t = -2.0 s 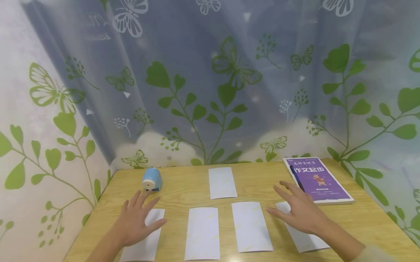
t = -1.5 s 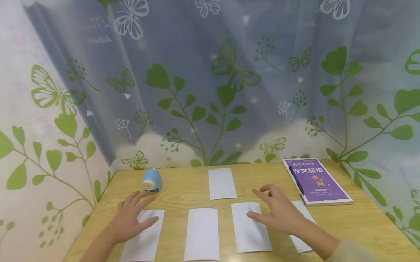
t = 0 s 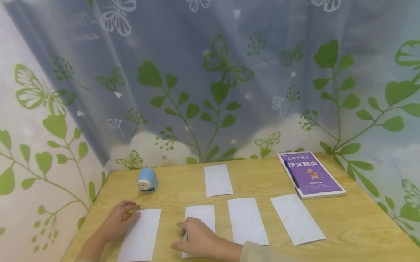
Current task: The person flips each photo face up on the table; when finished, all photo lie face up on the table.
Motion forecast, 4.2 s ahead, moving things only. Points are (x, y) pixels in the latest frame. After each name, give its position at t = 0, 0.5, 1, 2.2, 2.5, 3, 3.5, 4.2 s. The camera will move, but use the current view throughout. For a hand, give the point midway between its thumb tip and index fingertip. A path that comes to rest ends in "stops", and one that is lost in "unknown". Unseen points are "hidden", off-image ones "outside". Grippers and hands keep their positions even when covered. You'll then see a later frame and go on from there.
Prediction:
photo of a man in dark clothes: (140, 235) (140, 235) (140, 235) (135, 224) (134, 213) (145, 216) (147, 222) (146, 229)
left hand: (145, 205) (144, 206) (145, 206) (137, 195) (135, 187) (147, 186) (158, 193) (158, 201)
right hand: (176, 231) (163, 247) (152, 249) (146, 242) (148, 226) (151, 219) (153, 225) (159, 235)

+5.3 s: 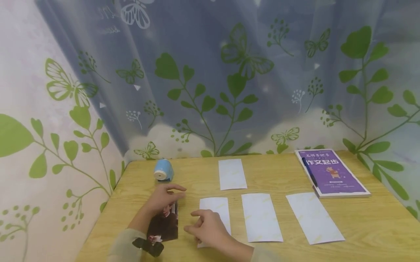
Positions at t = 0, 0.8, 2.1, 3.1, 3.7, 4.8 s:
photo of yellow autumn leaves: (215, 220) (215, 220) (210, 205) (211, 213) (209, 216) (212, 216)
left hand: (187, 189) (207, 195) (194, 177) (213, 184) (213, 190) (220, 188)
right hand: (189, 215) (215, 235) (221, 210) (219, 217) (219, 221) (237, 220)

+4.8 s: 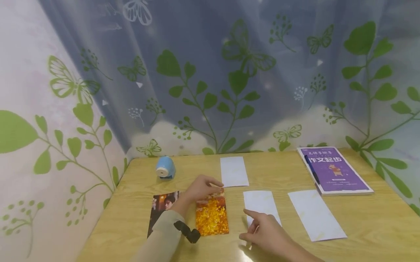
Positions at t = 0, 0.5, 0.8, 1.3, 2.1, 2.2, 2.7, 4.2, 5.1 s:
photo of a plate of food: (262, 210) (262, 210) (262, 210) (258, 210) (256, 196) (256, 196) (255, 206) (258, 212) (258, 212)
left hand: (222, 185) (243, 185) (247, 188) (246, 185) (245, 169) (245, 169) (255, 181) (268, 182) (288, 188)
right hand: (239, 217) (252, 222) (257, 223) (256, 222) (266, 203) (267, 203) (266, 214) (285, 226) (310, 228)

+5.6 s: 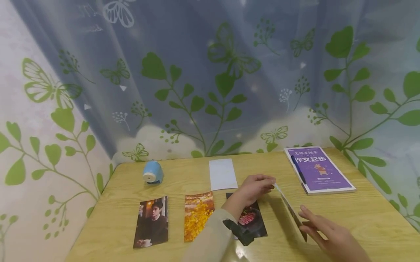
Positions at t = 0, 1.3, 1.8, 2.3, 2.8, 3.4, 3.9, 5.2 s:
photo of a mountain landscape: (290, 210) (288, 208) (288, 209) (285, 208) (282, 205) stops
reddish-brown photo: (223, 175) (223, 175) (223, 175) (223, 175) (223, 175) (223, 175) (219, 172) (211, 161)
left hand: (272, 177) (283, 187) (282, 191) (279, 186) (242, 164) (217, 159) (215, 160) (210, 153)
right hand: (299, 216) (300, 214) (300, 216) (299, 211) (267, 194) (234, 180) (224, 181) (222, 163)

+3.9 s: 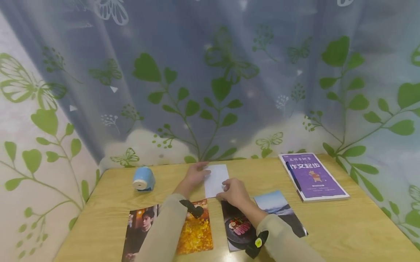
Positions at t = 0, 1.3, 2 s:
reddish-brown photo: (217, 180) (210, 170) hidden
left hand: (209, 165) (204, 158) unknown
right hand: (219, 187) (217, 169) unknown

